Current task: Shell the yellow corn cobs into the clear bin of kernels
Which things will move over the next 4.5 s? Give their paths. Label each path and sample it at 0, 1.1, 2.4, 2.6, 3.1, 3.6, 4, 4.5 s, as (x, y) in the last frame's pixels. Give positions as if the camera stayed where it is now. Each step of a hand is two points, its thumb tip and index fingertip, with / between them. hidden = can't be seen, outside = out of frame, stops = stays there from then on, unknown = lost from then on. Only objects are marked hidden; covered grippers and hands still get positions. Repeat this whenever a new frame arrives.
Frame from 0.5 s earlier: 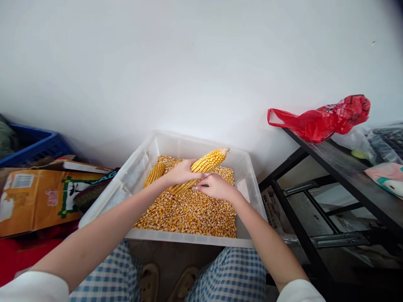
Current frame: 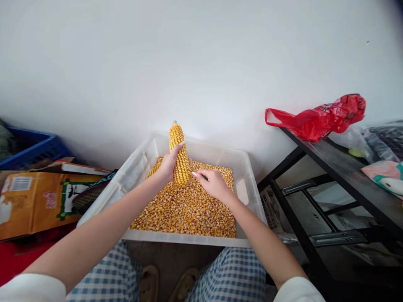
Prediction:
yellow corn cob: (179, 154) (184, 154) (185, 158) (185, 158) (186, 158) (187, 159) (190, 161) (195, 159)
green-handled screwdriver: (199, 174) (202, 173) (209, 166) (206, 168) (206, 169) (204, 173) stops
left hand: (184, 145)/(187, 153) (189, 147)/(191, 154) (189, 148)/(194, 157) (189, 148)/(194, 157) (190, 148)/(194, 157) (193, 151)/(196, 160) (196, 154)/(197, 164) (201, 163)/(198, 163)
right hand: (197, 176)/(196, 181) (200, 174)/(199, 179) (211, 165)/(206, 170) (208, 168)/(204, 172) (208, 169)/(204, 172) (202, 172)/(200, 176) (205, 168)/(202, 174) (206, 164)/(202, 173)

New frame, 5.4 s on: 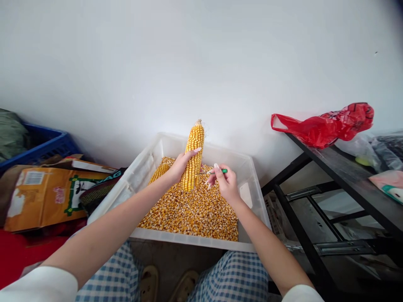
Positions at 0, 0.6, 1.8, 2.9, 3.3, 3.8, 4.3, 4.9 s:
yellow corn cob: (193, 157) (192, 156) (191, 156) (191, 157) (198, 161) (191, 154) (193, 159) (185, 155)
left hand: (197, 151)/(200, 159) (199, 151)/(200, 161) (196, 149)/(199, 158) (196, 150)/(198, 159) (205, 162)/(202, 166) (197, 151)/(197, 157) (195, 150)/(202, 159) (184, 143)/(194, 152)
right hand: (218, 168)/(212, 174) (211, 173)/(206, 179) (219, 167)/(213, 173) (216, 168)/(209, 174) (214, 166)/(209, 174) (212, 167)/(208, 176) (219, 161)/(212, 169) (219, 163)/(212, 165)

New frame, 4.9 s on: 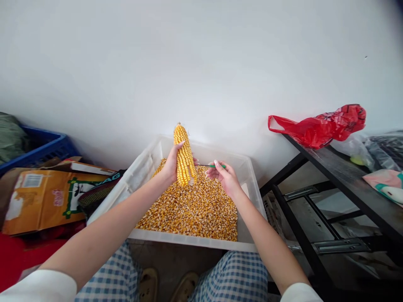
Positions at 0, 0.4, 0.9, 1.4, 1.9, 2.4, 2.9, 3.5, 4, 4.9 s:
yellow corn cob: (184, 156) (185, 155) (189, 155) (189, 156) (189, 156) (189, 156) (186, 158) (182, 155) (192, 156) (199, 164)
green-handled screwdriver: (211, 166) (206, 172) (208, 173) (208, 175) (208, 174) (205, 177) (203, 176) (203, 174) (204, 176) (208, 175)
left hand: (183, 145)/(193, 154) (188, 147)/(194, 156) (193, 150)/(195, 157) (195, 151)/(195, 158) (196, 151)/(195, 157) (196, 155)/(194, 158) (190, 150)/(191, 156) (186, 147)/(190, 154) (198, 157)/(195, 158) (206, 166)/(203, 167)
right hand: (217, 164)/(211, 166) (208, 174)/(203, 171) (209, 175)/(210, 182) (208, 176)/(208, 183) (208, 176)/(209, 184) (206, 178)/(210, 188) (203, 177)/(205, 186) (205, 175)/(204, 182) (205, 175)/(205, 177) (214, 165)/(212, 173)

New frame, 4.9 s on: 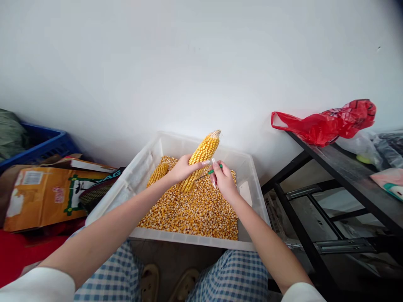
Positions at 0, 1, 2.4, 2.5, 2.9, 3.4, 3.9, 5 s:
yellow corn cob: (200, 162) (195, 157) (193, 157) (193, 157) (198, 160) (193, 156) (194, 157) (205, 166)
green-handled screwdriver: (208, 173) (213, 170) (215, 170) (213, 171) (210, 171) (218, 167) (217, 168) (217, 170)
left hand: (207, 163)/(204, 165) (200, 153)/(200, 161) (196, 149)/(201, 160) (196, 149)/(202, 161) (205, 159)/(202, 165) (195, 149)/(202, 157) (196, 149)/(201, 158) (211, 167)/(208, 168)
right hand: (215, 162)/(212, 171) (216, 166)/(211, 171) (221, 166)/(214, 172) (218, 167)/(212, 172) (215, 165)/(209, 173) (224, 163)/(217, 167) stops

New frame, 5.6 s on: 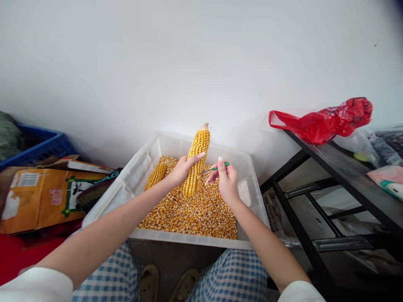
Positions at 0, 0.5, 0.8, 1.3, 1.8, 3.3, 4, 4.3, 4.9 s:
left hand: (202, 156)/(202, 164) (195, 151)/(199, 160) (199, 154)/(197, 161) (198, 153)/(198, 162) (207, 164)/(203, 164) (198, 154)/(198, 161) (203, 159)/(198, 165) (207, 165)/(205, 167) (201, 155)/(202, 165)
right hand: (222, 162)/(216, 168) (216, 169)/(209, 173) (221, 163)/(212, 169) (219, 162)/(212, 168) (214, 165)/(208, 172) (218, 169)/(209, 172) (220, 163)/(213, 169) stops

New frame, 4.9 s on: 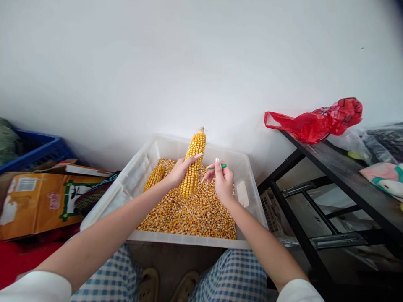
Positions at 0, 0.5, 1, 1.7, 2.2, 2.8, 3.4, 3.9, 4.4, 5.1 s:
green-handled screwdriver: (213, 167) (212, 169) (206, 172) (212, 165) (209, 169) (206, 170) (206, 169) (205, 170) (207, 170) (214, 166)
left hand: (197, 157)/(199, 167) (203, 165)/(198, 168) (200, 167)/(195, 162) (194, 155)/(196, 164) (199, 161)/(195, 167) (200, 169)/(196, 167) (198, 162)/(195, 168) (200, 169)/(197, 166) (199, 164)/(195, 168) (198, 156)/(202, 164)
right hand: (219, 163)/(211, 169) (216, 164)/(209, 171) (208, 166)/(203, 174) (219, 161)/(211, 167) (212, 164)/(207, 169) (211, 163)/(206, 170) (211, 163)/(205, 169) (209, 163)/(205, 171) (212, 163)/(206, 170) (218, 163)/(211, 165)

